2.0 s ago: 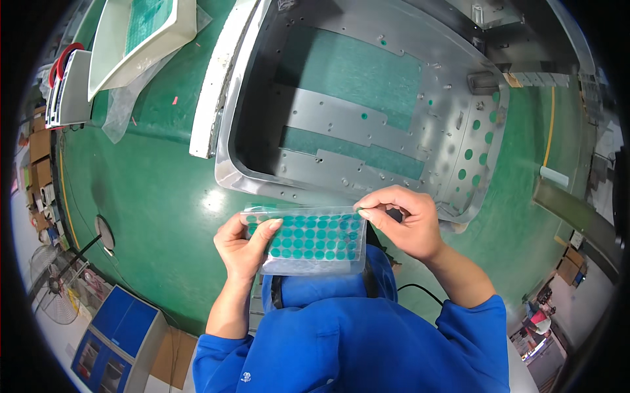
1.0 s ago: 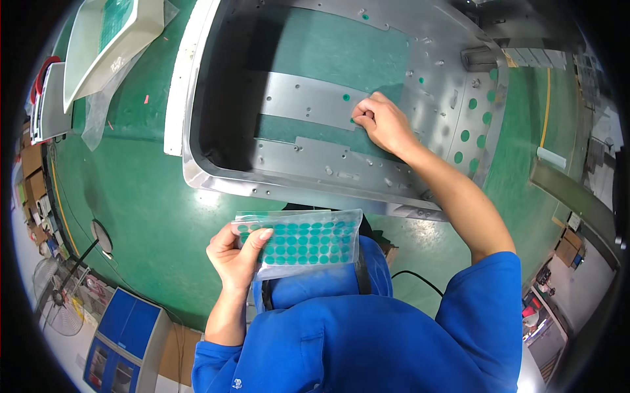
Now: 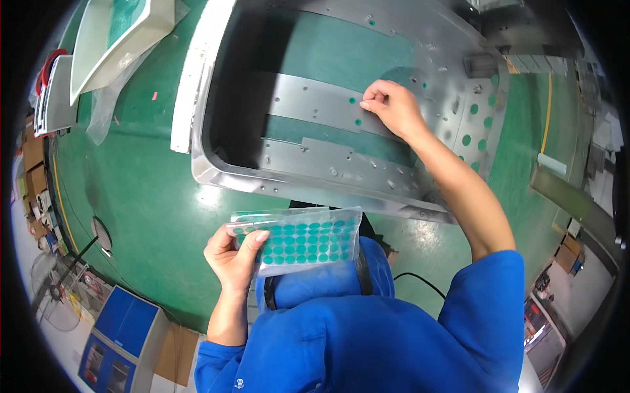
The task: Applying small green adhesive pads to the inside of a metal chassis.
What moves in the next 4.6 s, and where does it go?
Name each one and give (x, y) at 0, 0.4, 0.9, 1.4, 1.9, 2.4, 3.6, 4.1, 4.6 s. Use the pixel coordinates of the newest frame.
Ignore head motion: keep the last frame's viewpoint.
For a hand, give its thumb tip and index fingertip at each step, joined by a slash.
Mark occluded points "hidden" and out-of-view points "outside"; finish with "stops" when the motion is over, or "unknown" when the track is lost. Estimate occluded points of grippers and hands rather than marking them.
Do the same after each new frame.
clear sheet of green adhesive dots: (299, 242) (291, 242) (286, 248) (283, 239) (270, 244) (275, 242) (263, 229) (237, 202) (242, 182)
small green adhesive pad: hidden (310, 223) (311, 224) (306, 177) (303, 149) stops
left hand: (263, 230)/(253, 227) (275, 241)/(263, 235) (267, 244)/(253, 243) (256, 237)/(243, 235) (239, 243)/(228, 243) (242, 241)/(232, 242) (229, 234)/(216, 233) (214, 207)/(200, 204) (217, 190)/(205, 187)
right hand: (360, 113)/(363, 103) (325, 223)/(322, 217) (328, 227)/(323, 219) (327, 173)/(327, 171) (316, 148)/(315, 147) (314, 148)/(314, 146) (301, 180)/(294, 166) (284, 162)/(275, 149) (269, 84)/(269, 79)

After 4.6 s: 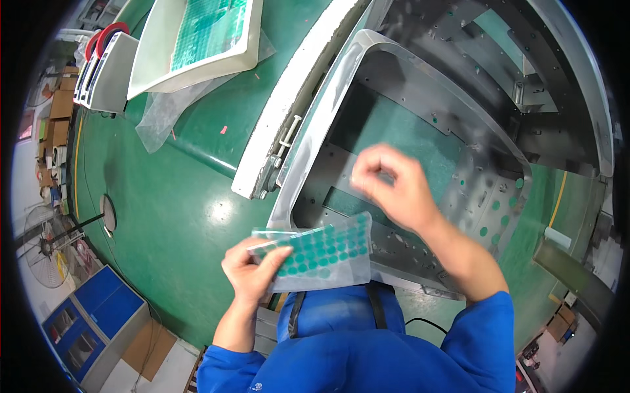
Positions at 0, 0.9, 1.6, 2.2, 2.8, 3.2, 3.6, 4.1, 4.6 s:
clear sheet of green adhesive dots: (315, 251) (359, 271) (360, 269) (361, 269) (361, 269) (362, 271) (355, 275) (347, 335) (363, 335)
small green adhesive pad: hidden hidden hidden hidden hidden hidden hidden (371, 346) (403, 343)
left hand: (290, 250)/(280, 245) (342, 272)/(335, 262) (344, 272)/(335, 261) (343, 272)/(334, 262) (343, 271)/(334, 260) (340, 272)/(330, 263) (316, 274)/(320, 265) (327, 320)/(343, 326) (356, 321)/(366, 320)
right hand: (359, 175)/(361, 172) (344, 109)/(345, 104) (348, 108)/(349, 104) (354, 113)/(354, 114) (359, 107)/(354, 101) (355, 136)/(344, 118) (380, 221)/(366, 189) (362, 330)/(364, 320) (388, 328)/(393, 328)

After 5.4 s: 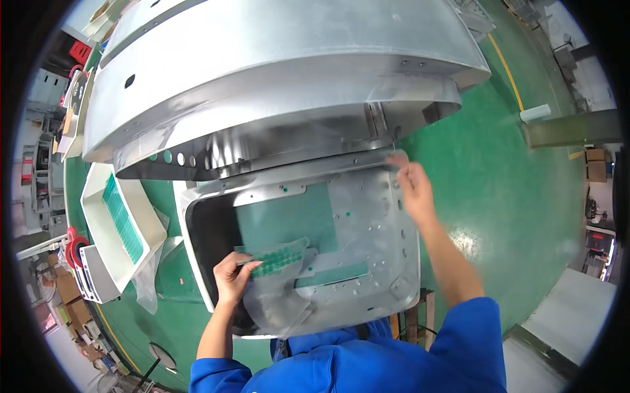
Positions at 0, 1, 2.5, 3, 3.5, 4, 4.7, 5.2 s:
clear sheet of green adhesive dots: (274, 261) (304, 256) (308, 259) (272, 292) (249, 287) (251, 278) stops
small green adhesive pad: hidden (349, 174) hidden (309, 194) hidden hidden hidden hidden
small green adhesive pad: hidden hidden hidden (249, 283) (239, 232) (235, 193) stops
left hand: (258, 263)/(253, 262) (288, 259)/(281, 258) (292, 262)/(284, 259) (267, 295)/(264, 290) (244, 287)/(236, 281) (243, 282)/(236, 275) unknown
right hand: (396, 178)/(399, 176) (358, 172)/(359, 172) (353, 175)/(356, 167) (255, 281)/(251, 277) (225, 257)/(225, 253) (237, 190)/(238, 187) (234, 190)/(236, 188) (235, 192)/(231, 186)

